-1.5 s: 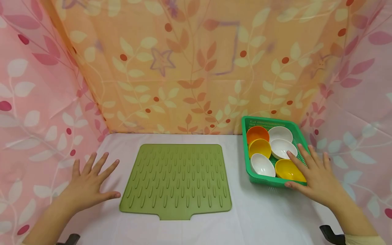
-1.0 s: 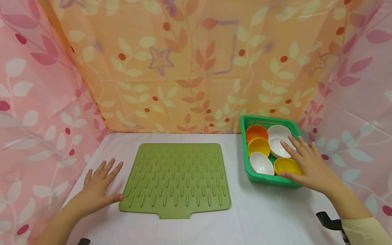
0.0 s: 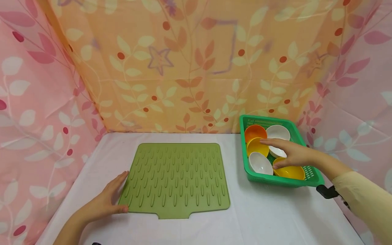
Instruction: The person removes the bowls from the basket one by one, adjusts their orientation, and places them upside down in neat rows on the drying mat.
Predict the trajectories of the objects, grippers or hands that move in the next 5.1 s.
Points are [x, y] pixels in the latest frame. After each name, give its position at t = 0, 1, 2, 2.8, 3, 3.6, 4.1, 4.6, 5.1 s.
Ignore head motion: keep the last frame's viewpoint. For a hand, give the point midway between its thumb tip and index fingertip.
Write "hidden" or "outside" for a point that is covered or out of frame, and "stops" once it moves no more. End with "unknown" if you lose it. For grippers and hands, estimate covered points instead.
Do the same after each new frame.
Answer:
white bowl: [261, 164] [261, 164] [259, 165] [264, 148] [261, 147] [226, 162] [212, 168] [204, 168] [202, 168]
left hand: [125, 193] [125, 196] [125, 197] [125, 196] [126, 196] [129, 192] [145, 178] [184, 172] [194, 170]
right hand: [266, 155] [260, 165] [259, 165] [263, 149] [259, 147] [224, 162] [210, 168] [201, 169] [199, 169]

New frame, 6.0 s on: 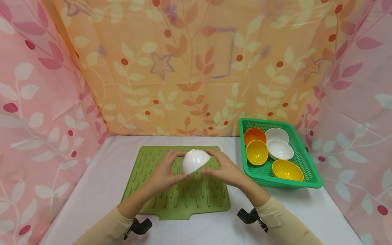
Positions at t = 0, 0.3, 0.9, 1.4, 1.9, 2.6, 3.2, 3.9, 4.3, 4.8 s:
white bowl: [195, 162] [197, 164] [196, 163] [179, 161] [156, 150] [151, 156] stops
left hand: [187, 168] [187, 170] [186, 164] [172, 162] [149, 152] [144, 158] [149, 150] stops
right hand: [202, 161] [199, 164] [200, 163] [184, 161] [160, 151] [153, 158] [153, 157] [177, 134] [211, 127] [250, 137]

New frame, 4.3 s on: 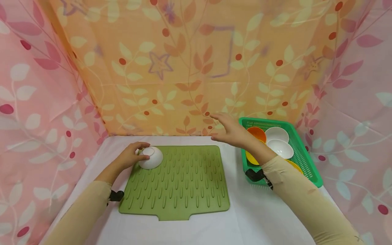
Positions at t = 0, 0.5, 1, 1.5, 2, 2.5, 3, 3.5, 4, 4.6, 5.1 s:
yellow bowl: [253, 157] [253, 157] [253, 157] [256, 154] [256, 153] [259, 135] [241, 138] [218, 158] [206, 163] [198, 165] [198, 165]
left hand: [148, 152] [148, 152] [148, 152] [148, 152] [147, 152] [147, 152] [147, 152] [147, 152] [157, 150] [188, 170] [189, 168]
right hand: [210, 127] [250, 136] [260, 147] [258, 154] [258, 153] [261, 135] [241, 139] [217, 158] [206, 164] [198, 167] [200, 165]

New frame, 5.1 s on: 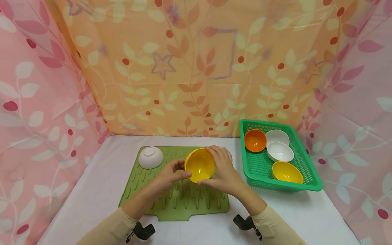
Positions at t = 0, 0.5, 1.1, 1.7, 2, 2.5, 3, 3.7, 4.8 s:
yellow bowl: [200, 165] [197, 166] [198, 166] [189, 160] [183, 153] [179, 157] stops
left hand: [190, 169] [188, 173] [189, 169] [182, 161] [177, 155] [174, 159] [175, 156] [179, 151] [181, 153]
right hand: [201, 166] [203, 164] [202, 166] [192, 160] [185, 154] [182, 158] [182, 158] [183, 154] [253, 132]

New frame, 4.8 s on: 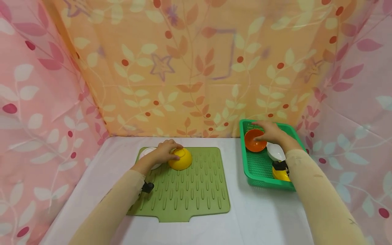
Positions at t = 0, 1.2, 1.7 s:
orange bowl: [255, 140] [254, 138] [255, 126]

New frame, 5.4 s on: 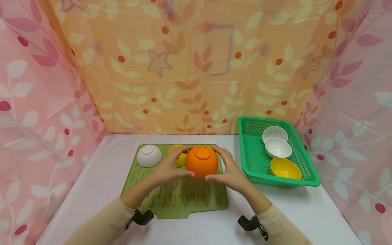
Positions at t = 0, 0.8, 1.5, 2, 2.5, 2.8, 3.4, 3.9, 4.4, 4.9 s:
orange bowl: [202, 161] [203, 151] [205, 155] stops
left hand: [194, 162] [198, 152] [199, 156] [200, 155] [205, 149] stops
right hand: [206, 163] [208, 152] [210, 155] [210, 157] [210, 156] [210, 157] [246, 152] [281, 165] [287, 170] [285, 169]

